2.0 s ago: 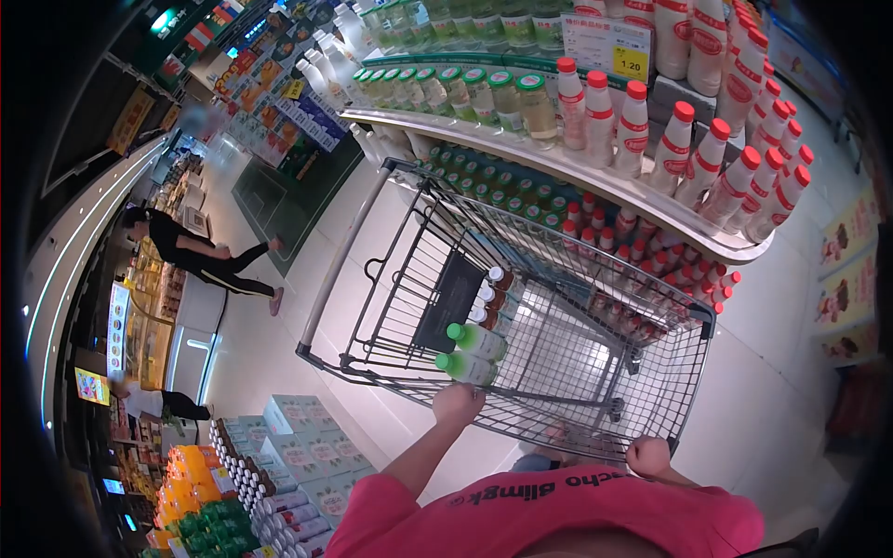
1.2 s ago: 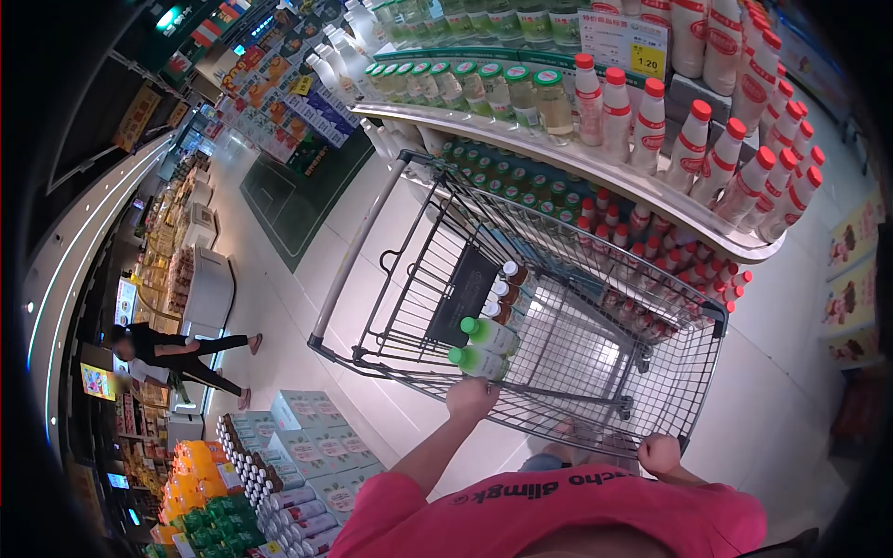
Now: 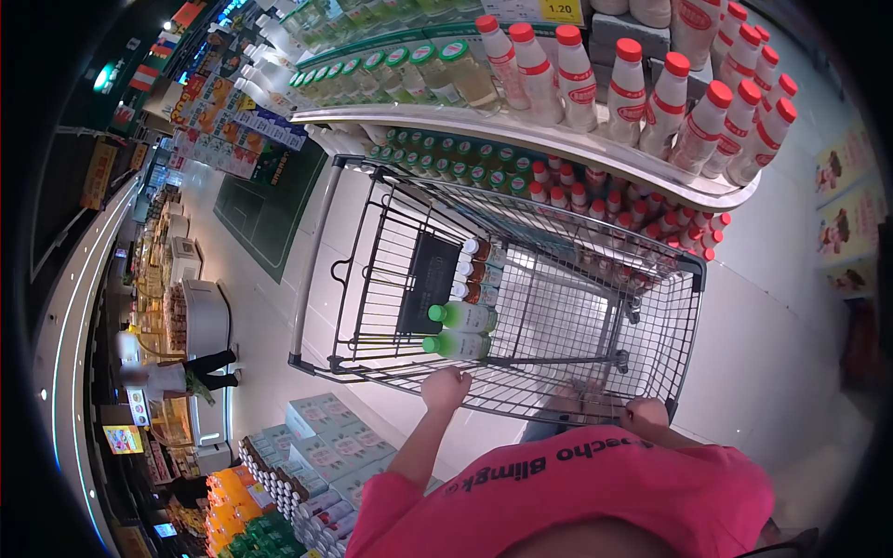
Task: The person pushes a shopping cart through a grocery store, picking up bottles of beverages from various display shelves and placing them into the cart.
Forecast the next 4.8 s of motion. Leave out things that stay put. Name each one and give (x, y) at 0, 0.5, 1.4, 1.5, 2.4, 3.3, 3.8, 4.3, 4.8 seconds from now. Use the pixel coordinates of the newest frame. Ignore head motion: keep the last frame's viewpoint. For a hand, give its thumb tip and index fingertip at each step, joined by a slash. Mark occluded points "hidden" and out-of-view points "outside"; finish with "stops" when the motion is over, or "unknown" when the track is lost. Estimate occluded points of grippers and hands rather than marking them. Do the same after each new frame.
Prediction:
white drink bottle with red cap: (578, 82) (578, 82) (578, 82) (578, 82) (578, 82) (578, 82) (569, 95) (575, 89) (503, 87)
left hand: (466, 375)/(456, 382) (467, 375)/(457, 384) (465, 373)/(455, 381) (463, 373)/(455, 381) (463, 373)/(454, 380) (455, 369)/(457, 375) (407, 397)/(418, 401) (421, 409)/(432, 414) (420, 400)/(421, 394)
right hand: (624, 414)/(631, 417) (625, 412)/(631, 416) (625, 414)/(631, 414) (624, 414)/(630, 415) (622, 415)/(627, 415) (557, 67)/(541, 20) (563, 53)/(554, 32) (571, 48)/(564, 31) (495, 25)/outside

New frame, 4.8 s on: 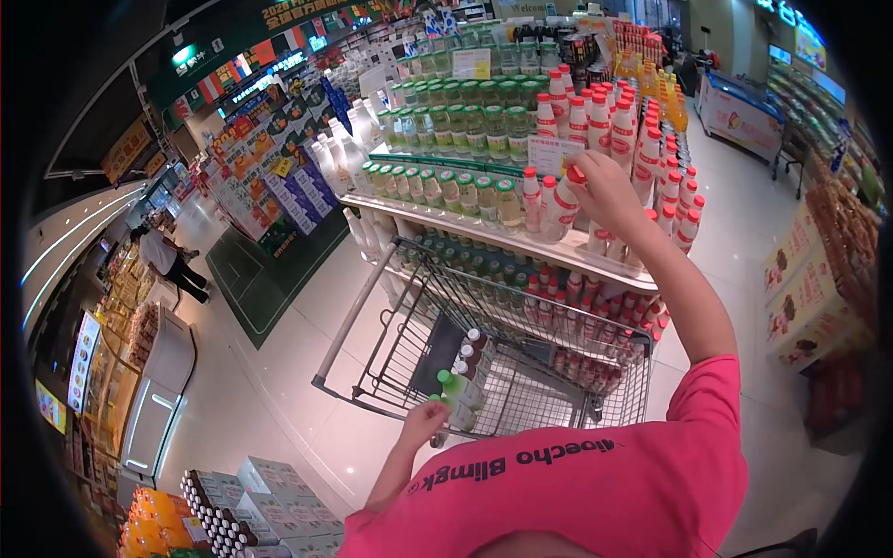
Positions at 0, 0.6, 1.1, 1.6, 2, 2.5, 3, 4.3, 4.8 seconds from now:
white drink bottle with red cap: (564, 204) (527, 407) (488, 413) (512, 410) (517, 407) (498, 401) (478, 394) (476, 422) (475, 424)
left hand: (450, 411)/(448, 410) (555, 435)/(556, 381) (537, 446)/(525, 396) (560, 439)/(551, 396) (557, 427)/(550, 398) (528, 405)/(512, 387) (496, 386)/(485, 376) (480, 424)/(477, 417) (475, 425)/(472, 420)
right hand: (573, 185)/(571, 167) (556, 427)/(542, 409) unknown

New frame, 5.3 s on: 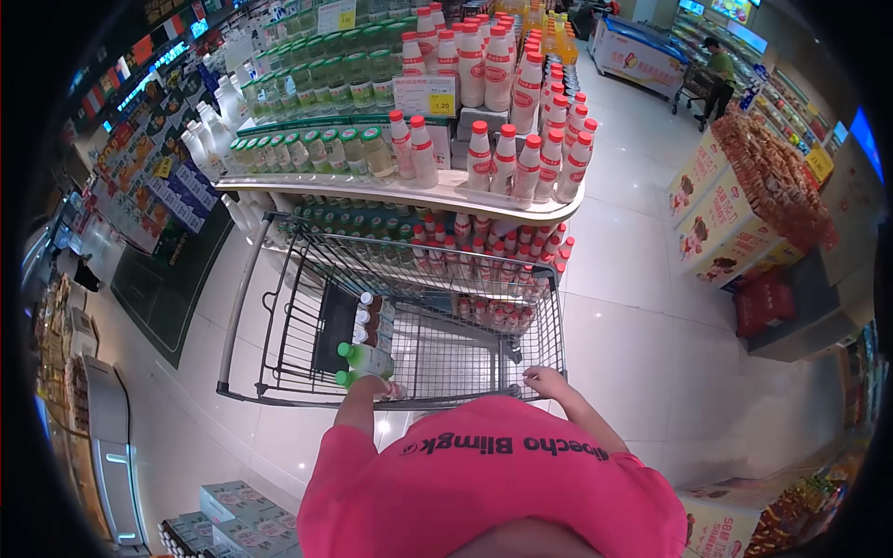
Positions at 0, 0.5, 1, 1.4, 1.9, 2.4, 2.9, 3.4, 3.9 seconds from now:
white drink bottle with red cap: (423, 152) (423, 152) (423, 152) (423, 152) (423, 155) (418, 172) (407, 292) (385, 356) (389, 372)
left hand: (385, 394)/(377, 390) (405, 378)/(400, 380) (399, 377)/(398, 364) (368, 393)/(368, 383) (368, 396)/(369, 388) (375, 394)/(373, 381) (384, 387)/(380, 375) (359, 380)/(353, 370) (358, 377)/(358, 376)
right hand: (523, 382)/(524, 375) (520, 386)/(520, 379) (487, 336)/(485, 326) (436, 187)/(435, 153) (417, 144)/(418, 116) (409, 147)/(418, 137) (395, 272)/(394, 262) (374, 350)/(374, 344) (377, 372)/(374, 365)

